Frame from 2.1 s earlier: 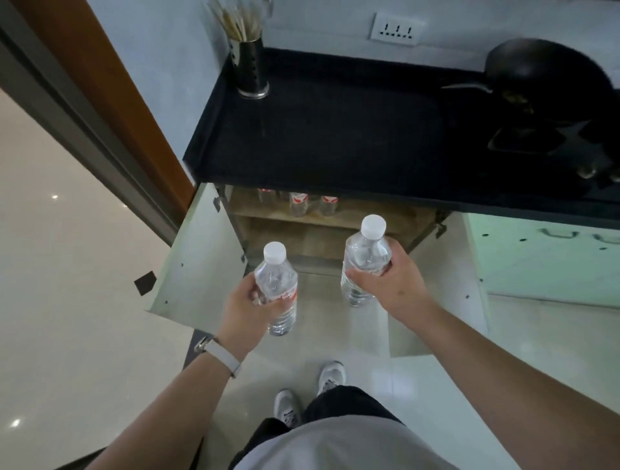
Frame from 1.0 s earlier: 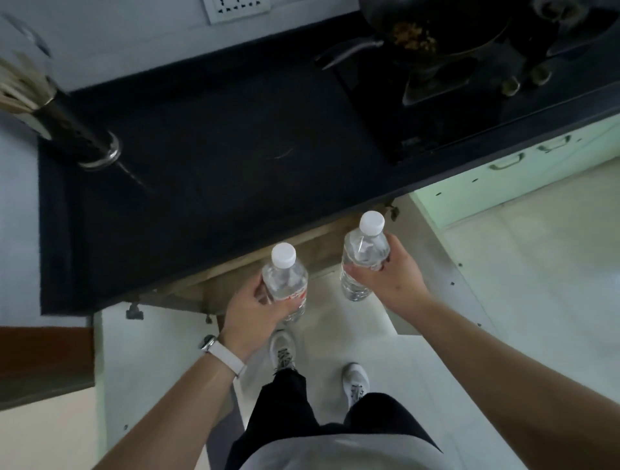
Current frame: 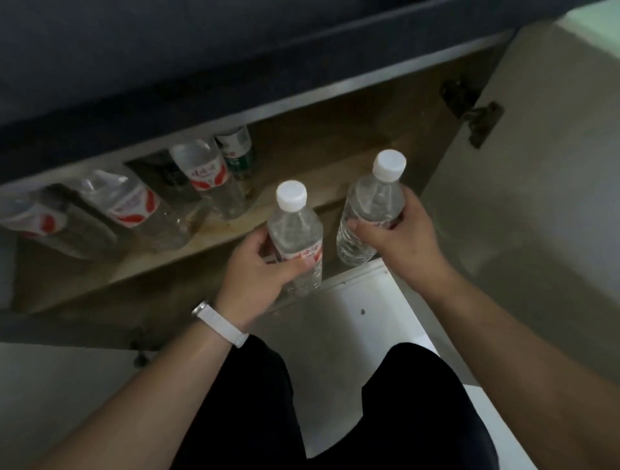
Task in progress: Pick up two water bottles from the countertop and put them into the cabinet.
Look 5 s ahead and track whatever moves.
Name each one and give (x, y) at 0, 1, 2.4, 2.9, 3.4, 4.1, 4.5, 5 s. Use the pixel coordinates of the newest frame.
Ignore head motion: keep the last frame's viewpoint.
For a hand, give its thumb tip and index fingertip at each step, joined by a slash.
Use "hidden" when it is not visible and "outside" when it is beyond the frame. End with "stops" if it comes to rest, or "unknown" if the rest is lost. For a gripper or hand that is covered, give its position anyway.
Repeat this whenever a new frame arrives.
clear water bottle with red and white label: (296, 239) (305, 148) (331, 105) (339, 96) (340, 99) stops
clear water bottle with red and white label: (370, 208) (371, 136) (378, 99) stops
clear water bottle with red and white label: (208, 176) (208, 176) (208, 176) (208, 176) (208, 176) (208, 176) (200, 164) (195, 158)
water bottle with green and white label: (237, 155) (237, 155) (237, 155) (237, 155) (237, 155) (237, 155) (237, 155) (230, 136)
left hand: (315, 260)/(298, 225) (319, 154)/(300, 120) (340, 145)/(317, 123) (353, 132)/(329, 114) (351, 134)/(333, 118) (251, 191)/(246, 181) (233, 189)/(198, 181) (231, 180)/(198, 171)
right hand: (349, 224)/(374, 188) (350, 138)/(374, 109) (356, 135)/(381, 105) (355, 129)/(380, 108) (358, 130)/(384, 106) (297, 164)/(310, 137) (237, 170)/(243, 137) (218, 166)/(239, 137)

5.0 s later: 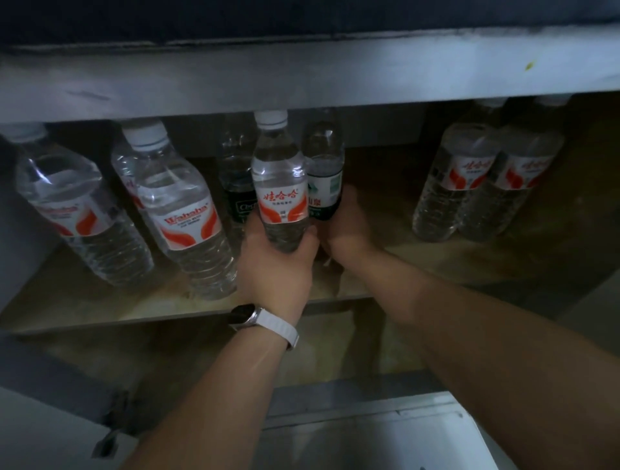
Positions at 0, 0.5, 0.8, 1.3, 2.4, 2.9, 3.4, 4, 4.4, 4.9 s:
clear water bottle with red and white label: (281, 189) (310, 184) (322, 177) (328, 174) stops
water bottle with green and white label: (324, 179) (372, 181) (394, 182) (395, 183) (386, 180) stops
clear water bottle with red and white label: (184, 215) (184, 215) (184, 215) (184, 215) (184, 215) (181, 217) (188, 205) (219, 180) (220, 176) (215, 183)
water bottle with dark green label: (238, 186) (238, 186) (238, 186) (238, 186) (238, 186) (238, 186) (244, 185) (276, 183) (278, 181) (270, 187)
left hand: (313, 226)/(276, 207) (333, 222)/(302, 204) (347, 209)/(317, 198) (353, 212)/(317, 191) (319, 260)/(295, 224) (225, 273)/(163, 240) (230, 251)/(180, 215) (242, 223)/(204, 191) (244, 220)/(210, 185) (226, 236)/(217, 214)
right hand: (296, 212)/(326, 189) (347, 224)/(376, 190) (368, 229)/(383, 191) (363, 223)/(385, 194) (381, 221)/(402, 196) (260, 242)/(283, 200) (224, 227)/(247, 199) (250, 216)/(283, 194) (257, 217)/(289, 195) (241, 240)/(278, 203)

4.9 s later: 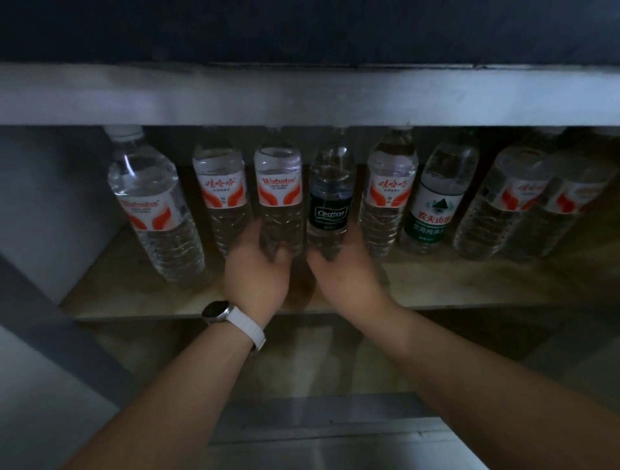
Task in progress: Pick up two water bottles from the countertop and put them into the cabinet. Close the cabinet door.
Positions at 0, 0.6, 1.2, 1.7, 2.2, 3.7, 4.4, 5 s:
clear water bottle with red and white label: (155, 208) (157, 209) (163, 197) (162, 192) (160, 198) hidden hidden hidden
clear water bottle with red and white label: (224, 191) (206, 197) (213, 189) (210, 187) (206, 189) hidden hidden hidden
pale green cabinet door: (44, 407) (44, 407) (44, 407) (44, 407) (44, 407) (44, 407) outside outside
pale green cabinet door: (586, 363) (586, 363) (586, 363) (586, 363) (586, 363) (586, 363) outside outside
left hand: (283, 240)/(276, 219) (199, 253)/(160, 237) (194, 231)/(168, 223) (193, 231)/(153, 209) (194, 257)/(164, 228) unknown
right hand: (300, 244)/(331, 212) (208, 262)/(227, 222) (212, 232)/(237, 203) (213, 230)/(237, 202) (212, 241)/(229, 206) unknown

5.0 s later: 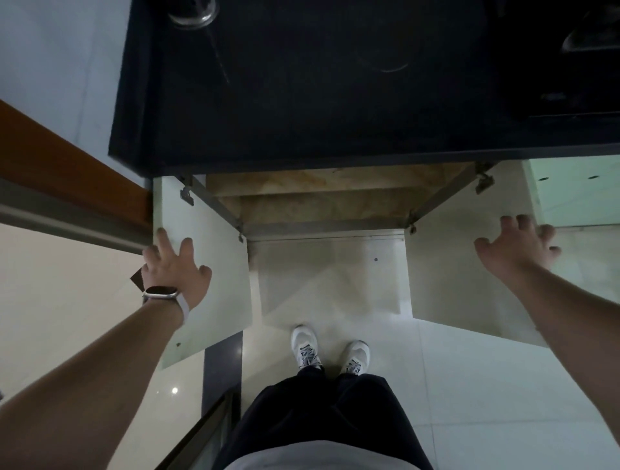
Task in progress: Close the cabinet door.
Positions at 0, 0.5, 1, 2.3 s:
pale green cabinet door: (199, 271) (238, 239) (243, 230) (250, 206)
pale green cabinet door: (475, 262) (425, 227) (422, 211) (426, 155)
left hand: (203, 268)/(186, 245) (256, 254)/(243, 227) (276, 260)/(276, 244) (301, 171)/(309, 142)
right hand: (484, 241)/(507, 224) (410, 226)/(423, 205) (376, 265)/(380, 246) (355, 170)/(350, 131)

